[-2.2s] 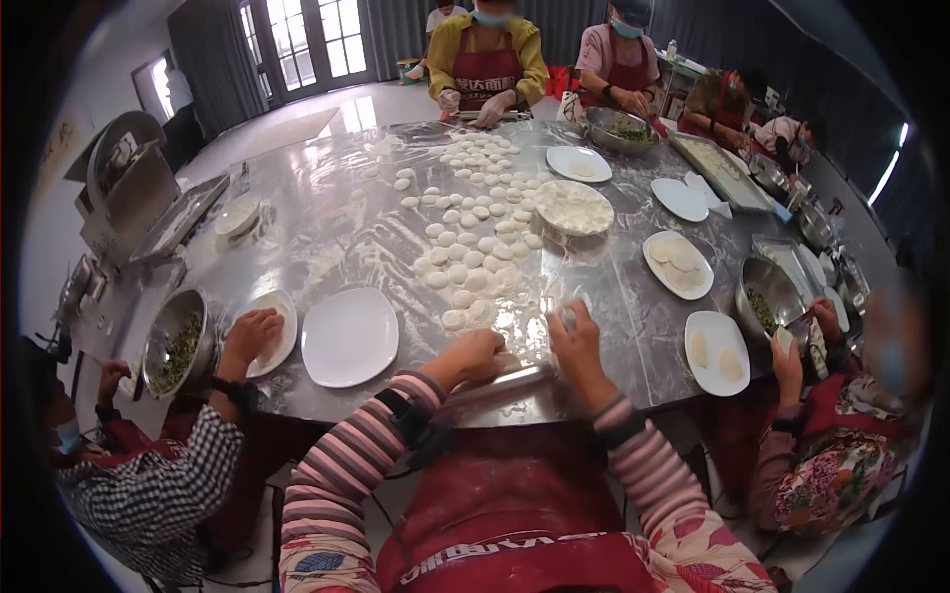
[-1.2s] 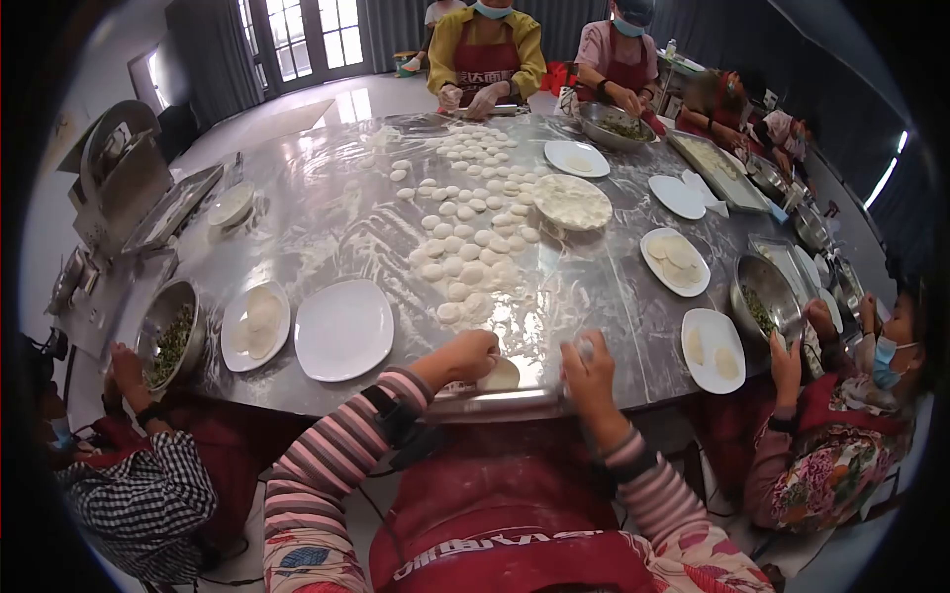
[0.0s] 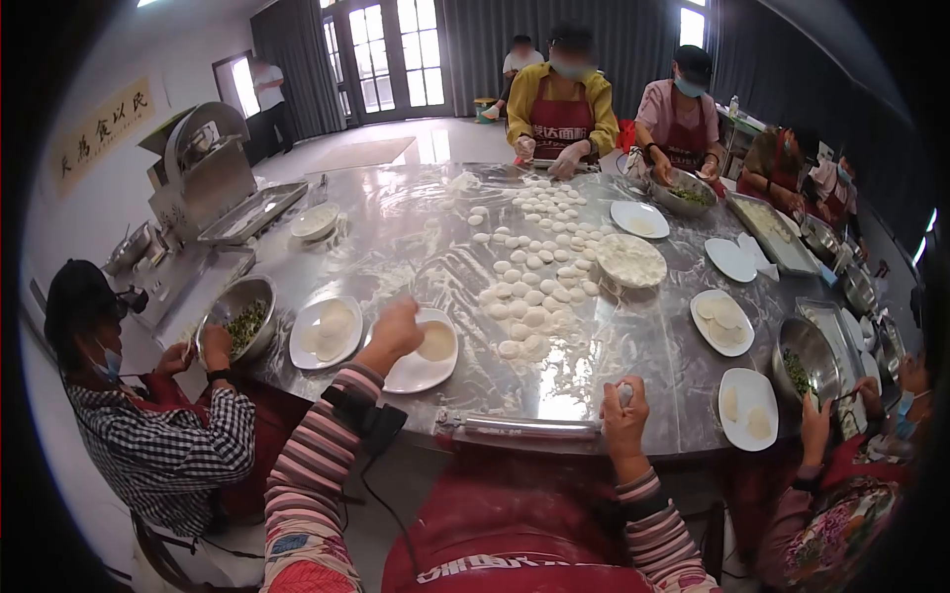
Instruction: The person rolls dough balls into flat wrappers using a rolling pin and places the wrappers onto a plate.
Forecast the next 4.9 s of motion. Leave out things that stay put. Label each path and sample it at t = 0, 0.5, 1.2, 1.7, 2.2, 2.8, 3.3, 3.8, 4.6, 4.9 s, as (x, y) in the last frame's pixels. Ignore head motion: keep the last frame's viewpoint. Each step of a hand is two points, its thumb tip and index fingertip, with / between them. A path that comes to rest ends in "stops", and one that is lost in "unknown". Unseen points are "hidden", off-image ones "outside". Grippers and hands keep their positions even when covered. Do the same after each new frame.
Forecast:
metal rolling pin: (525, 430) (532, 432) (540, 409) (537, 425) (538, 416) (543, 401) (541, 408) (541, 396) (538, 422) (538, 424)
dough wrapper: (435, 341) (413, 340) stops
left hand: (436, 326)/(430, 319) (520, 358)/(523, 345) (542, 393)/(540, 391) (538, 399)/(536, 396) (543, 395)/(541, 393) (545, 386)/(545, 382) (547, 392)/(545, 389) (554, 384)/(546, 384) (547, 392)/(540, 392) (544, 394)/(536, 389)
right hand: (608, 386)/(616, 388) (608, 391)/(617, 392) (599, 362)/(608, 362) (604, 375)/(612, 374) (600, 363)/(608, 360) (594, 344)/(603, 342) (599, 357)/(608, 356) (592, 338)/(601, 335) (605, 375)/(614, 376) (606, 373)/(612, 374)

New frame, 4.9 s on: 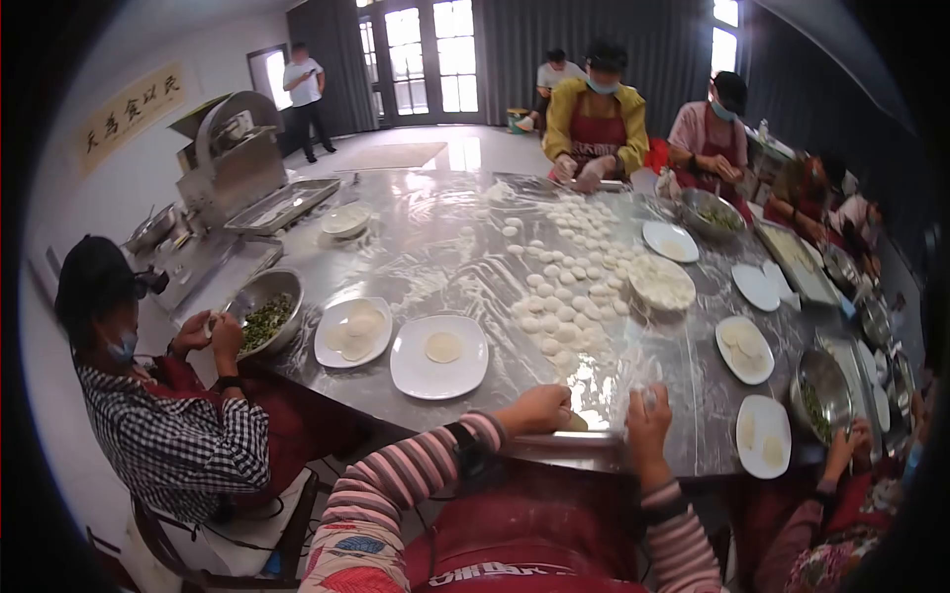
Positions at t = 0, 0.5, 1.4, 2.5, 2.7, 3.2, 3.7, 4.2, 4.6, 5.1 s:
dough wrapper: (573, 423) (441, 351) stops
left hand: (573, 411)/(564, 406) (515, 347)/(517, 341) (584, 397)/(581, 391) (574, 410)/(570, 406) (571, 409)/(568, 408) (569, 415)/(568, 413) (572, 413)/(568, 412) stops
right hand: (635, 395)/(640, 396) (634, 411)/(643, 413) (633, 412)/(642, 412) (629, 377)/(636, 377) (631, 398)/(639, 398) (632, 399)/(641, 397) (630, 395)/(640, 393) (632, 385)/(641, 383) (634, 399)/(644, 398) (630, 387)/(641, 386)

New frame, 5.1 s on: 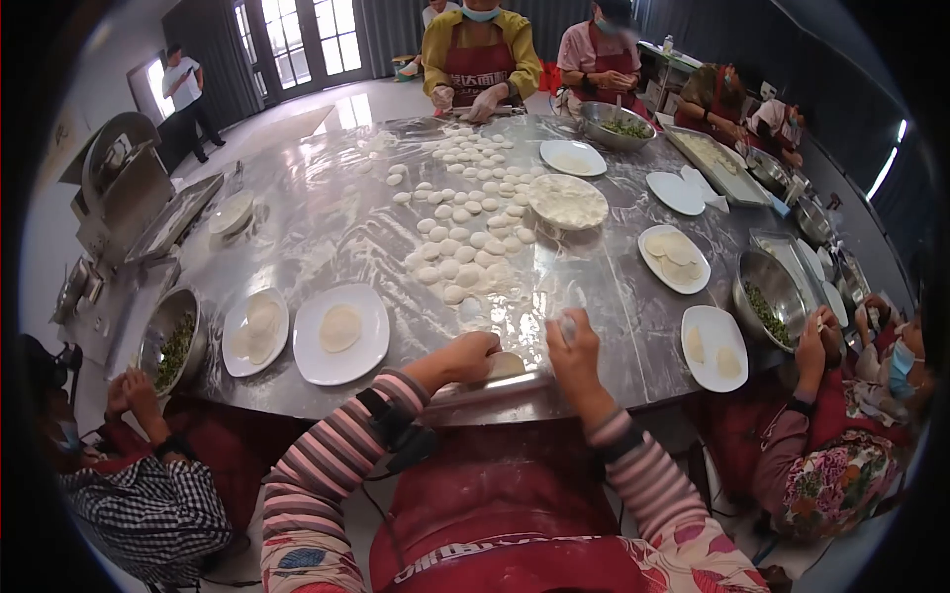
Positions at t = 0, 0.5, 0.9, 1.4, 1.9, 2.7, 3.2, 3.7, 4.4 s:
metal rolling pin: (493, 387) (492, 380) (493, 396) (470, 410) (485, 409) (484, 378) (493, 393) (489, 405) (491, 372)
dough wrapper: (505, 366) (509, 358) (506, 372) (426, 355) (344, 338) stops
dough wrapper: (471, 307) (471, 307) (471, 307) (471, 307) (456, 296) (477, 342) (492, 372) (498, 377) hidden
left hand: (494, 361)/(495, 358) (501, 359)/(498, 357) (499, 361)/(497, 358) (420, 348)/(417, 344) (452, 293)/(444, 287) (492, 357)/(491, 351) (491, 360)/(488, 356) (487, 366)/(486, 363) (500, 357)/(497, 354)
right hand: (548, 325)/(560, 321) (544, 313)/(554, 308) (555, 335)/(566, 331) (562, 363)/(572, 363) (562, 360)/(572, 360) (542, 310)/(549, 307) (553, 335)/(565, 328) (555, 343)/(567, 335) (538, 306)/(549, 295)

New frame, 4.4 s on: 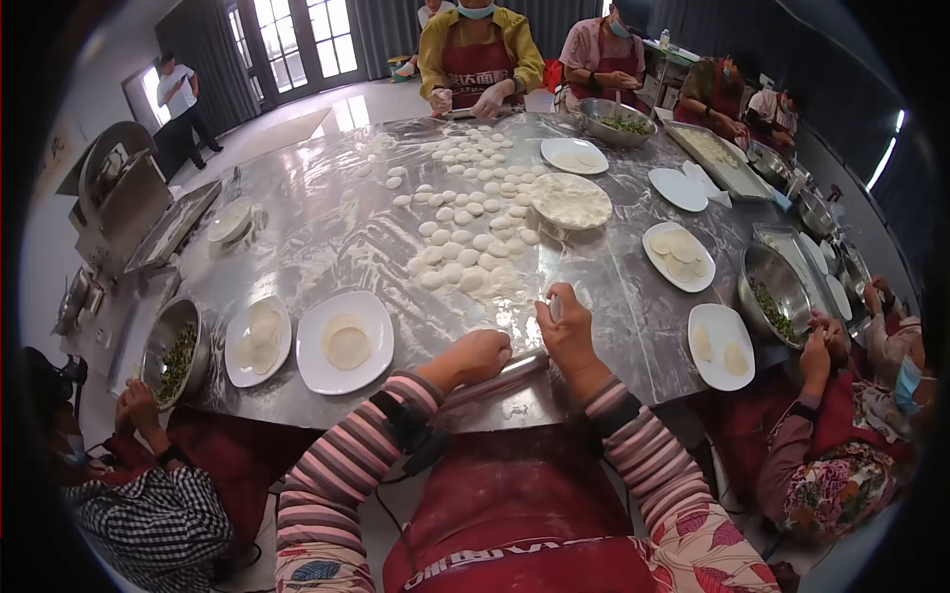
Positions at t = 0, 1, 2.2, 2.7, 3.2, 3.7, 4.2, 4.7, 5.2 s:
metal rolling pin: (497, 378) (503, 393) (498, 384) (488, 414) (485, 412) (496, 402) (505, 398) (499, 388) (499, 384)
dough wrapper: hidden (517, 368) (512, 363) (377, 337) (345, 335) stops
left hand: (506, 363)/(503, 359) (507, 362)/(507, 356) (512, 364)/(505, 364) (365, 321)/(363, 313) (427, 272)/(425, 263) (500, 366)/(496, 360) (507, 371)/(507, 369) (501, 369)/(499, 366) (504, 365)/(502, 362)
right hand: (544, 310)/(554, 299) (557, 335)/(570, 323) (550, 322)/(563, 311) (569, 369)/(584, 360) (567, 364)/(582, 355) (561, 343)/(575, 333) (560, 337)/(572, 324) (552, 322)/(564, 307) (549, 322)/(562, 304)

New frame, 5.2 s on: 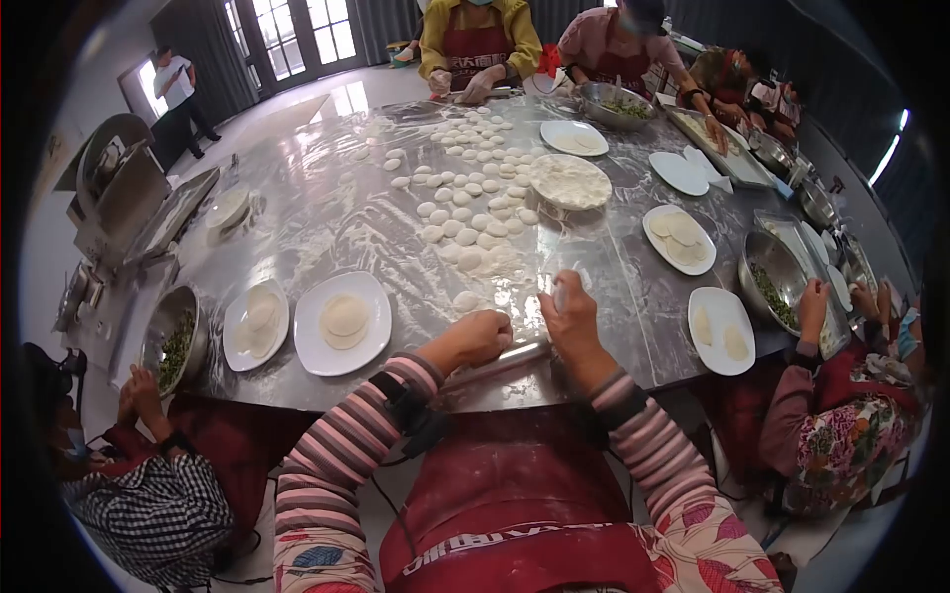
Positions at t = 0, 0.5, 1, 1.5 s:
metal rolling pin: (497, 363) (498, 373) (498, 389) (500, 396)
right hand: (547, 300)/(561, 282) (556, 316)/(568, 299) (562, 335)/(577, 318) (564, 339)/(580, 320)

